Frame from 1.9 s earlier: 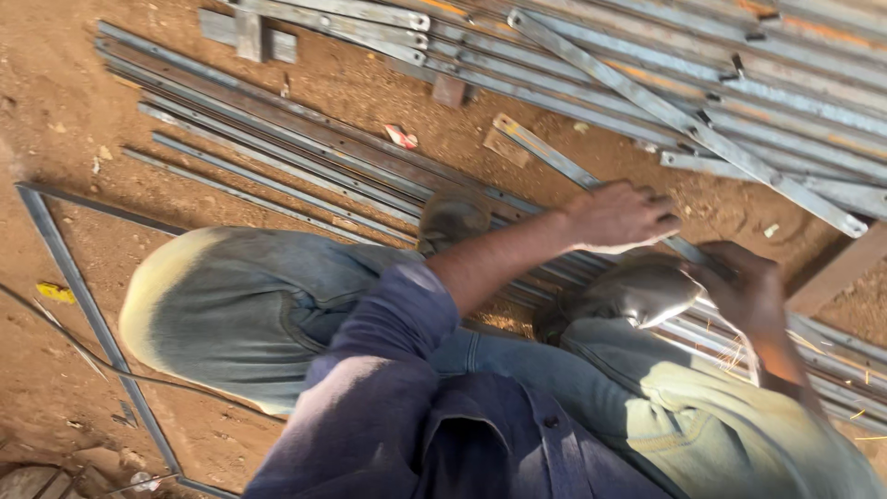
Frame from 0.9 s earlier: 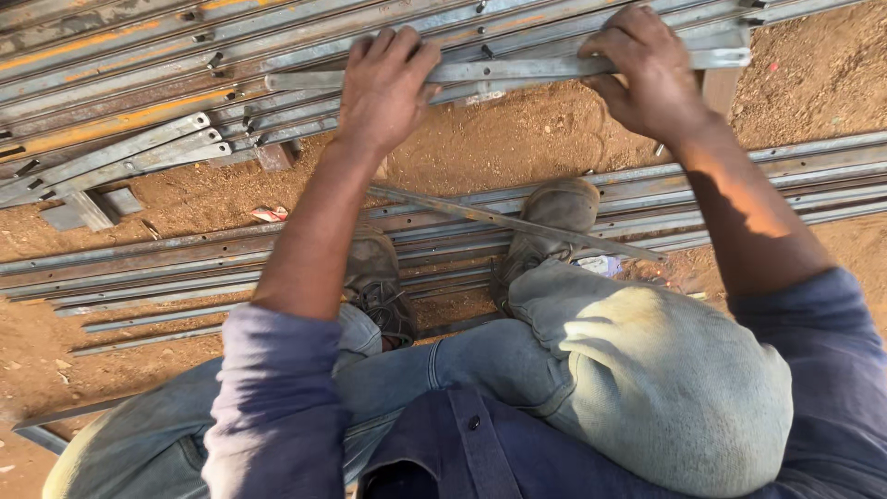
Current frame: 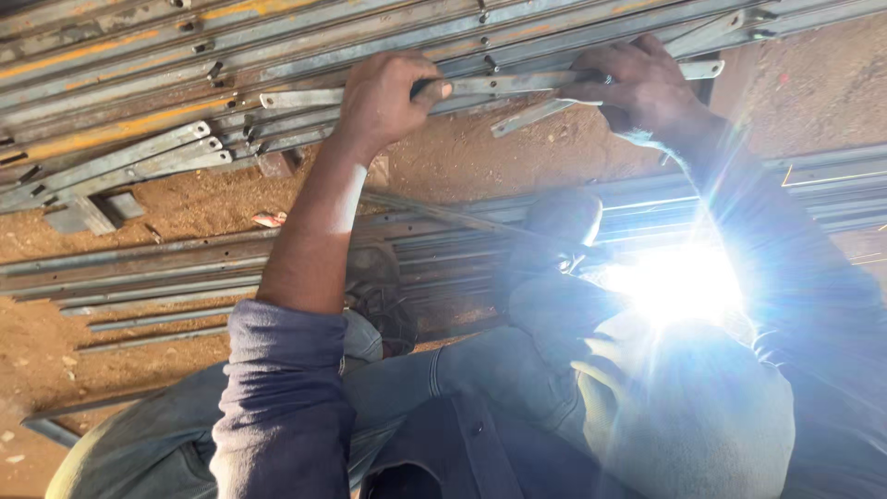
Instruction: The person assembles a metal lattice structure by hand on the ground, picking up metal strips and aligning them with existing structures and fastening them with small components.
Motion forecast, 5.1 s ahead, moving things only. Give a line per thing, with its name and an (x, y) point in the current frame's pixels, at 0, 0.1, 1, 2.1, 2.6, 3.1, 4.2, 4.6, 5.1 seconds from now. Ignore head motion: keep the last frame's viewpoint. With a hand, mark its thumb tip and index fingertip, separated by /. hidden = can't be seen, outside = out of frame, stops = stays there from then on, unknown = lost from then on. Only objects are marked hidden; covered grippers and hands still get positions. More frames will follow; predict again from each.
flat metal strip with yellow-rusted tip: (499, 229) (499, 229) (499, 229) (499, 229) (499, 229) (499, 229) (558, 154) (568, 143) (503, 83)
grey flat metal strip with holes: (493, 85) (498, 84) (494, 76) (493, 82) (493, 81) (500, 78) (521, 81) stops
left hand: (450, 90)/(439, 82) (452, 90)/(441, 84) (451, 84)/(441, 81) (445, 93)/(436, 90) (450, 98)/(439, 89) (453, 101)/(450, 75) (496, 160)/(498, 129) (491, 159)/(497, 130) (513, 145)/(519, 120)
right hand: (601, 98)/(565, 93) (594, 87)/(571, 86) (586, 92)/(566, 89) (583, 96)/(561, 89) (583, 88)/(562, 84) (599, 84)/(560, 75) (596, 160)/(612, 146) (594, 149)/(606, 128) (604, 138)/(612, 125)

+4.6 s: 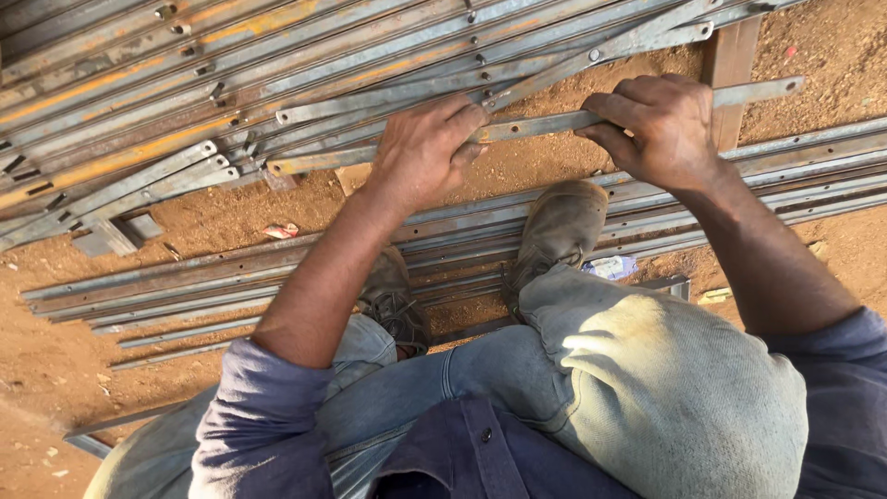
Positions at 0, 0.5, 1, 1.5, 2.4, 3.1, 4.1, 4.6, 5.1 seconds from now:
flat metal strip with yellow-rusted tip: (538, 126) (481, 72) (459, 133) (432, 136) (518, 63) (511, 29) (512, 28) (506, 17) (511, 22)
left hand: (477, 153)/(481, 123) (495, 137)/(501, 111) (452, 140)/(484, 128) (437, 135)/(455, 120) (498, 112)/(474, 78) (484, 72)/(464, 31) stops
right hand: (581, 134)/(591, 111) (592, 122)/(599, 109) (553, 159)/(565, 140) (531, 162)/(543, 147) (574, 55)/(589, 31) (559, 22)/outside (560, 27)/outside (558, 15)/outside (561, 19)/outside

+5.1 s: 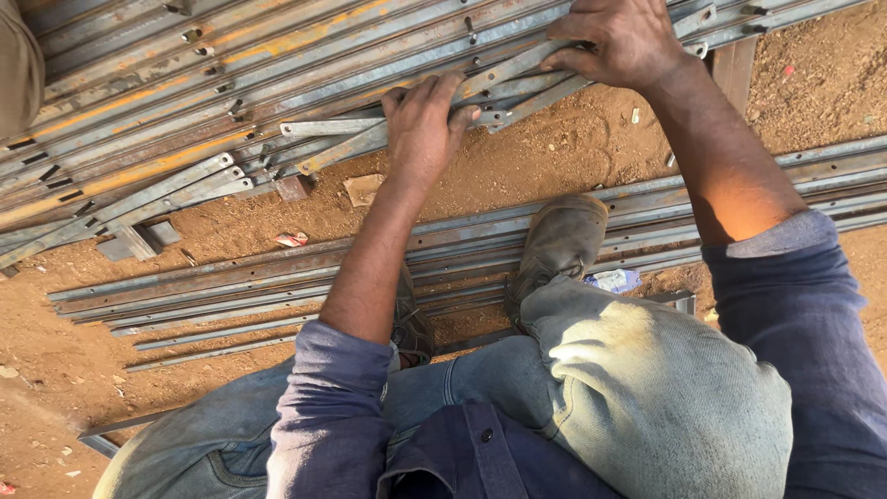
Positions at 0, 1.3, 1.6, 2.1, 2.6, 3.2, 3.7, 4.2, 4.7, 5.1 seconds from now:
flat metal strip with yellow-rusted tip: (502, 72) (501, 74) (507, 85) (514, 87) (514, 89) stops
grey flat metal strip with holes: (496, 91) (496, 91) (496, 91) (496, 93) (493, 97) (499, 103) (497, 102) (503, 109) stops
left hand: (476, 114)/(457, 76) (480, 138)/(467, 76) (478, 134)/(472, 77) (471, 130)/(476, 80) (476, 131)/(472, 85) (466, 135)/(477, 92) (453, 127)/(473, 86) (475, 123)/(461, 103) (481, 117)/(497, 95) (486, 111)/(493, 97)
right hand: (549, 68)/(560, 40) (548, 66)/(553, 38) (542, 87)/(559, 52) (544, 91)/(563, 71) (544, 94)/(556, 67) (544, 100)/(560, 72) (546, 97)/(562, 71) (554, 97)/(564, 73) (541, 98)/(556, 75) (549, 99)/(558, 73)

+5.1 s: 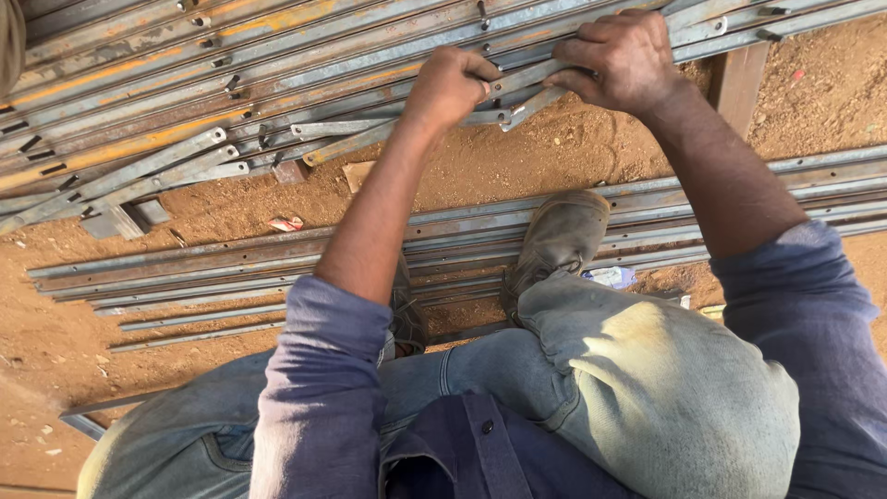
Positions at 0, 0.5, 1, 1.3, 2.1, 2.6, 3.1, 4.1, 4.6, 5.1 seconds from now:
flat metal strip with yellow-rusted tip: (520, 79) (521, 68) (509, 46) (499, 37) (504, 21) (489, 39) (489, 47) (499, 21) (512, 18) (518, 21)
grey metal strip with centre rivet: (613, 58) (613, 58) (613, 58) (613, 58) (613, 58) (613, 58) (613, 58) (613, 58) outside outside
left hand: (488, 92)/(496, 79) (487, 144)/(467, 78) (465, 110)/(463, 45) (456, 79)/(463, 20) (476, 59)/outside (159, 151)/(118, 137) (109, 251)/(79, 242) (472, 28)/outside (498, 31)/(487, 18) (497, 43)/(490, 6)
right hand: (553, 85)/(565, 59) (557, 80)/(555, 42) (594, 71)/(573, 13) (582, 50)/outside (593, 43)/outside (572, 64)/outside (567, 71)/(541, 6) (560, 51)/(558, 46) (540, 46)/(543, 46) (544, 45)/(546, 35)

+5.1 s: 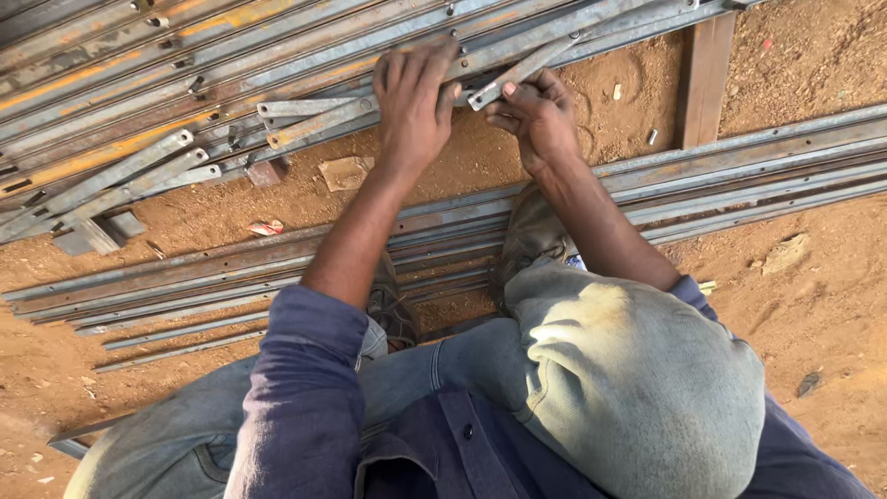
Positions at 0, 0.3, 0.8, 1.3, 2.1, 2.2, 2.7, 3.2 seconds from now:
grey flat metal strip with holes: (474, 72) (474, 72) (485, 75) (484, 78) (506, 75) (500, 71) (498, 73) (484, 70)
left hand: (459, 83)/(449, 49) (467, 109)/(471, 97) (471, 101)/(473, 85) (469, 102)/(468, 84) (473, 102)/(474, 86) (473, 103)/(474, 87) (474, 100)/(471, 70) (467, 99)/(465, 47)

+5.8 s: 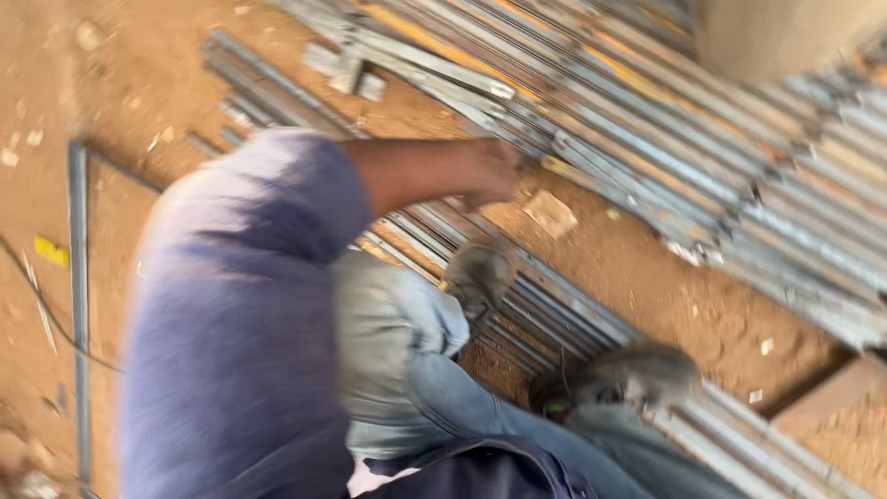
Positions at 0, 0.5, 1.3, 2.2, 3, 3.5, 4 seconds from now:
left hand: (470, 208)/(488, 198) (584, 227)/(606, 204) (577, 219)/(600, 190) (571, 223)/(586, 201) outside unknown

